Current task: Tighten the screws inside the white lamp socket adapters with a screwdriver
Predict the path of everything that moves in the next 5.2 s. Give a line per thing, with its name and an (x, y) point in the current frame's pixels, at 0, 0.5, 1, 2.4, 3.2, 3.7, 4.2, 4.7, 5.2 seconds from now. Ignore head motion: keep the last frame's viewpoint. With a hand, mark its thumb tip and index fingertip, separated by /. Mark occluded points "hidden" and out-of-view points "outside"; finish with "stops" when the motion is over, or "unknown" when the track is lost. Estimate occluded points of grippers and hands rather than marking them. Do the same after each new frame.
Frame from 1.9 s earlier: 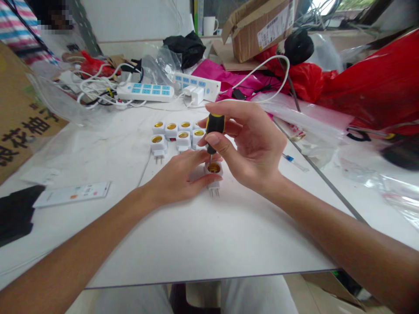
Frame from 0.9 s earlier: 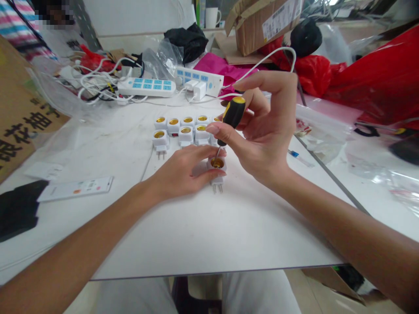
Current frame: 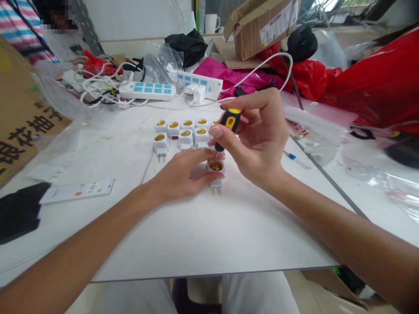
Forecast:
black and yellow screwdriver: (226, 130) (221, 128) (229, 130) (223, 130) (222, 130) (220, 129) (219, 131) (219, 131) (219, 135)
right hand: (214, 131)/(226, 109) (209, 134)/(222, 114) (204, 145)/(216, 119) (213, 135)/(206, 110) (211, 139)/(207, 112) (210, 137)/(207, 110) (225, 134)/(207, 109) (205, 145)/(212, 113) (200, 155)/(198, 121)

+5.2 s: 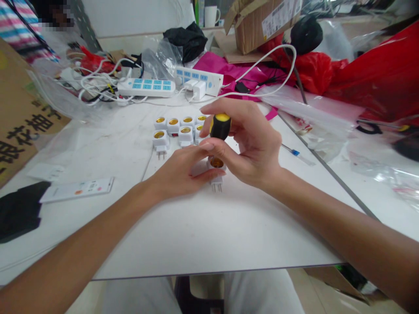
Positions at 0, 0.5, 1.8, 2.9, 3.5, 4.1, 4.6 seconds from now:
black and yellow screwdriver: (219, 130) (216, 129) (219, 127) (219, 126) (229, 123) (258, 113) (233, 143)
white lamp socket adapter: (217, 167) (217, 168) (216, 167) (216, 167) (217, 167) (211, 150) (187, 126)
left hand: (221, 171)/(223, 157) (223, 171)/(221, 161) (223, 170)/(221, 162) (224, 172)/(222, 160) (225, 173)/(223, 163) (218, 159)/(217, 157) (197, 132)/(188, 115)
right hand: (201, 151)/(198, 116) (224, 130)/(198, 104) (214, 136)/(204, 111) (217, 127)/(209, 105) (227, 124)/(220, 100) (269, 76)/(263, 89) (211, 107)/(204, 128)

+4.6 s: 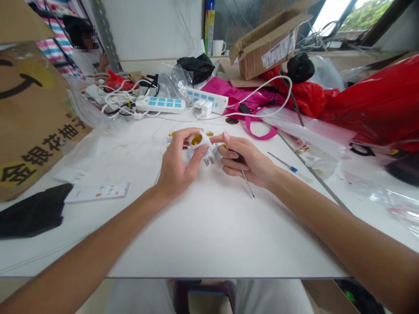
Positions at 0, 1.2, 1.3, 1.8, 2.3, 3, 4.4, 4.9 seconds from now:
black and yellow screwdriver: (238, 160) (257, 119) (254, 115) (225, 145) (224, 154) (238, 137) (254, 127) (255, 129)
white lamp socket adapter: (199, 143) (201, 150) (204, 153) (212, 158) (208, 152) (181, 143) (185, 148) (185, 148)
white lamp socket adapter: (171, 151) (171, 151) (171, 151) (171, 151) (171, 151) (171, 151) (171, 154) (161, 137)
left hand: (207, 149)/(200, 134) (203, 152)/(206, 139) (207, 157)/(211, 144) (210, 165)/(207, 143) (211, 160)/(209, 142) (184, 145)/(185, 136) (175, 140)/(173, 131) (164, 136)/(158, 128)
right hand: (221, 131)/(213, 145) (264, 107)/(260, 119) (261, 109)/(258, 120) (212, 168)/(203, 150) (211, 158)/(204, 147) (229, 139)/(227, 136) (245, 124)/(246, 120) (247, 124)/(249, 121)

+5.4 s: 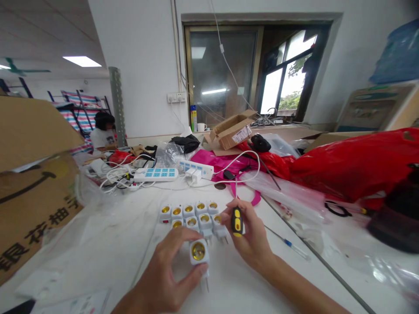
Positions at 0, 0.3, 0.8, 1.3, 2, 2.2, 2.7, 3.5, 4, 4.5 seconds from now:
black and yellow screwdriver: (237, 220) (243, 241) (232, 242) (228, 243) (227, 241) (231, 237) (228, 240) (213, 233) (212, 239) (211, 237)
white lamp socket adapter: (199, 255) (211, 278) stops
left hand: (199, 263)/(202, 242) (212, 294)/(217, 269) (212, 292)/(219, 267) (213, 294)/(218, 264) (213, 294)/(219, 264) (212, 295)/(218, 265) (212, 297)/(218, 265) (212, 293)/(217, 262) stops
right hand: (224, 215)/(227, 208) (225, 238)/(216, 243) (215, 240)/(233, 269) (211, 241)/(227, 265) (210, 241)/(224, 264) (213, 236)/(227, 262) (213, 239)/(228, 265) (205, 251)/(211, 213) (211, 252)/(205, 221) (209, 249)/(204, 223)

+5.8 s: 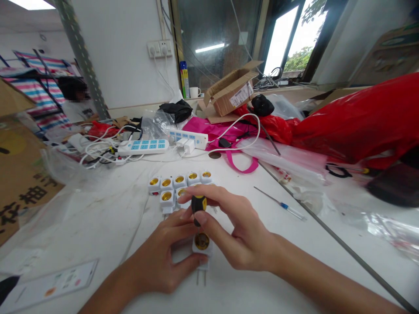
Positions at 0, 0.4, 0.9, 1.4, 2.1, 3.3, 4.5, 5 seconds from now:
right hand: (199, 218)/(182, 196) (192, 226)/(183, 198) (200, 211)/(187, 193) (192, 226)/(186, 197) (195, 222)/(190, 194) (208, 220)/(198, 189) (202, 216)/(187, 190) (195, 216)/(191, 195)

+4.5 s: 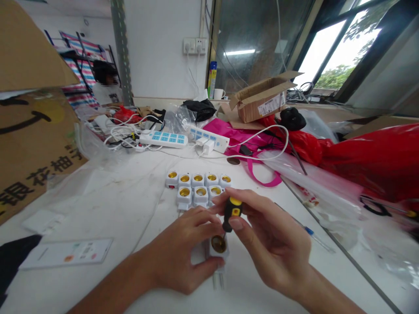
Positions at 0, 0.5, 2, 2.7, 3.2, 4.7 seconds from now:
black and yellow screwdriver: (231, 214) (233, 217) (235, 217) (238, 215) (239, 218) (246, 208)
left hand: (220, 260)/(230, 239) (222, 263)/(236, 244) (227, 266)/(232, 238) (226, 267)/(233, 240) (227, 265)/(234, 238) (226, 262)/(223, 256)
right hand: (231, 222)/(228, 192) (227, 221)/(234, 199) (238, 215)/(237, 194) (243, 211)/(239, 188) (231, 215)/(235, 194) (252, 204)/(253, 185)

